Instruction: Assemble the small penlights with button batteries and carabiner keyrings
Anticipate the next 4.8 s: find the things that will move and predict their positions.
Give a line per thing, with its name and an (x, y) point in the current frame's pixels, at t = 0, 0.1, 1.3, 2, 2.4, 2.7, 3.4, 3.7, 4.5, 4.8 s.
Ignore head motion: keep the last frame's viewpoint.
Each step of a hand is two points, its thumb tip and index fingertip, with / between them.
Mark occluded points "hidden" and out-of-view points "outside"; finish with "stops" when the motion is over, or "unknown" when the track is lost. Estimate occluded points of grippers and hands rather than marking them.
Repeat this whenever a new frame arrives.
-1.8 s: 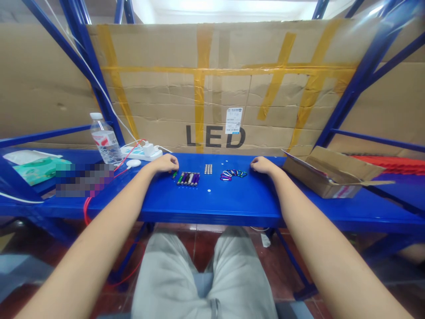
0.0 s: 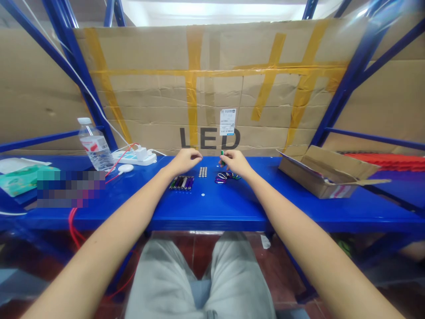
green penlight: (222, 156) (224, 156) (221, 161) (217, 163) stops
button battery: (200, 176) (200, 176) (203, 176) (213, 162) hidden hidden hidden hidden hidden hidden
button battery: (203, 176) (203, 176) (203, 176) (203, 176) (203, 176) (203, 176) (202, 177) (204, 172) (214, 161) hidden
left hand: (201, 159)/(203, 160) (200, 166)/(204, 167) (202, 175)/(208, 178) (212, 164)/(214, 164) (213, 164)/(214, 166) (213, 164)/(215, 165) (202, 179)/(203, 180) (204, 172)/(204, 173) (211, 161)/(214, 163) (204, 177)/(208, 178)
right hand: (219, 157)/(221, 161) (222, 157)/(223, 162) (222, 162)/(219, 162) (219, 167)/(215, 166) stops

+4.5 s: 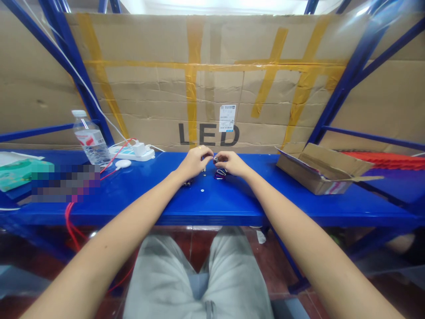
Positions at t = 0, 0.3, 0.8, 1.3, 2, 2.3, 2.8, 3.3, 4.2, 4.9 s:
green penlight: (216, 159) (217, 160) (216, 162) (216, 161) (215, 160) (215, 162) (212, 164) (209, 160) (205, 163) (209, 158)
silver penlight end cap: hidden hidden hidden hidden (184, 167) (183, 166) (204, 154) (210, 153) (212, 155) (213, 155)
button battery: (205, 174) (205, 173) (209, 162) hidden hidden hidden hidden hidden hidden hidden
left hand: (211, 157)/(213, 159) (203, 172)/(207, 174) (208, 162)/(210, 163) (213, 161)/(216, 164) (182, 160)/(186, 161) (180, 167)/(188, 167) (205, 150)/(205, 151) (213, 152)/(211, 151) (214, 155)/(208, 151) (209, 154)/(211, 159)
right hand: (216, 165)/(214, 162) (217, 165)/(215, 163) (217, 167)/(214, 165) (215, 169)/(215, 166) (216, 165)/(215, 162) (214, 166)/(214, 163) (210, 170)/(211, 169) (206, 163)/(216, 160) (213, 154)/(214, 157) (214, 156)/(214, 157)

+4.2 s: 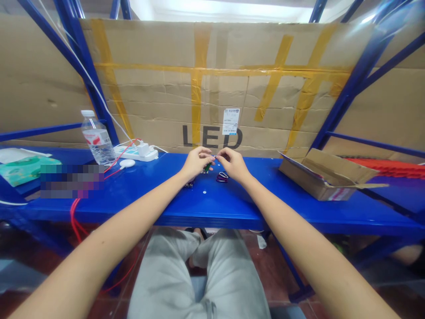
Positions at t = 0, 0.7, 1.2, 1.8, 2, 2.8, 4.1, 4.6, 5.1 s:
left hand: (218, 158)/(212, 154) (212, 157)/(214, 161) (217, 162)/(217, 162) (217, 163)/(215, 168) (217, 165)/(216, 166) (216, 165)/(217, 166) (218, 165)/(221, 165) (215, 160)/(218, 164) (215, 163)/(216, 165)
right hand: (217, 156)/(218, 159) (217, 158)/(218, 160) (220, 161)/(221, 167) (221, 164)/(223, 169) (220, 165)/(223, 171) (217, 165)/(223, 170) (221, 166)/(226, 168) (223, 164)/(224, 169) (221, 164)/(223, 170)

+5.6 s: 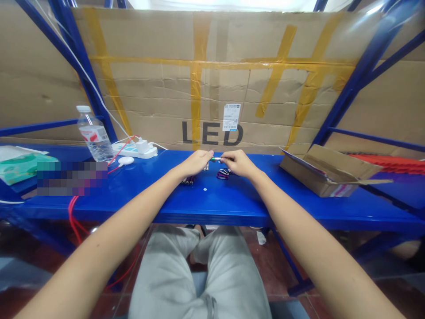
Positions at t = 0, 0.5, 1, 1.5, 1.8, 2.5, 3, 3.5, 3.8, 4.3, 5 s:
green carabiner keyring: hidden hidden hidden hidden hidden (242, 172) (243, 172) (225, 163) (228, 165) (224, 159) (222, 161)
left hand: (216, 151)/(213, 165) (214, 156)/(212, 165) (218, 161)/(213, 164) (219, 163)/(216, 166) (220, 164)/(217, 167) (211, 153)/(210, 155) (212, 156)/(212, 156) (219, 161)/(222, 156) (220, 162)/(223, 160) (214, 162)/(216, 161) (217, 159)/(216, 161)
right hand: (222, 159)/(222, 165) (222, 160)/(220, 165) (221, 163)/(224, 168) (219, 164)/(227, 168) (222, 165)/(228, 167) (242, 174)/(245, 172) (247, 173)/(248, 173) (222, 159)/(225, 155) (221, 163)/(223, 159) (222, 154)/(221, 159) (217, 160)/(226, 159)

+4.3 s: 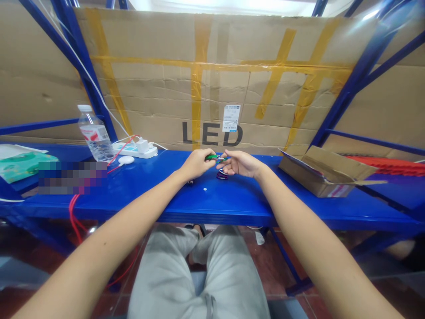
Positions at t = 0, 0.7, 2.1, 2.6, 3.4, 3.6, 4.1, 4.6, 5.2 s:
left hand: (214, 162)/(216, 161) (216, 159)/(215, 161) (214, 161)/(215, 160) (212, 157)/(213, 156) (216, 156)/(213, 152) (215, 156)/(212, 151) (219, 155)/(218, 151) (195, 132)/(213, 142) (194, 132)/(214, 144)
right hand: (222, 154)/(220, 160) (216, 161)/(225, 160) (221, 161)/(219, 163) (224, 158)/(224, 159) (218, 157)/(219, 161) (216, 160)/(218, 161) (216, 160)/(219, 162) (213, 163)/(215, 167) (214, 163)/(214, 167)

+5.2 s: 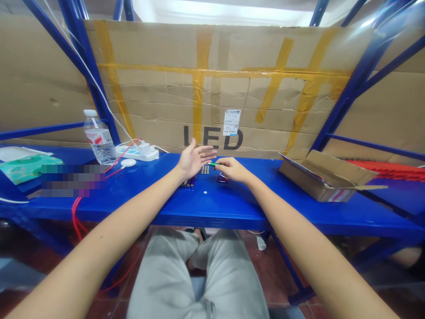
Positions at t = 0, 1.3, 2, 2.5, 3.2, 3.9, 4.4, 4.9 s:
green penlight: (212, 164) (213, 163) (215, 162) (214, 161) (215, 159) (195, 153) (199, 158) (204, 157)
green carabiner keyring: hidden hidden hidden hidden hidden (204, 153) (209, 158) (213, 157)
silver penlight end cap: hidden hidden hidden hidden hidden (200, 154) (205, 159) (209, 157)
left hand: (195, 136)/(214, 148) (195, 135)/(213, 148) (194, 136)/(213, 149) (195, 136)/(213, 148) (211, 149)/(211, 154) (193, 153)/(189, 153) (195, 159)/(192, 157) (200, 159)/(200, 157)
right hand: (214, 166)/(214, 170) (214, 166)/(216, 171) (218, 164)/(220, 169) (217, 164)/(219, 169) (218, 163)/(218, 161) (203, 156)/(204, 151) (212, 159)/(211, 158) (215, 158)/(214, 156)

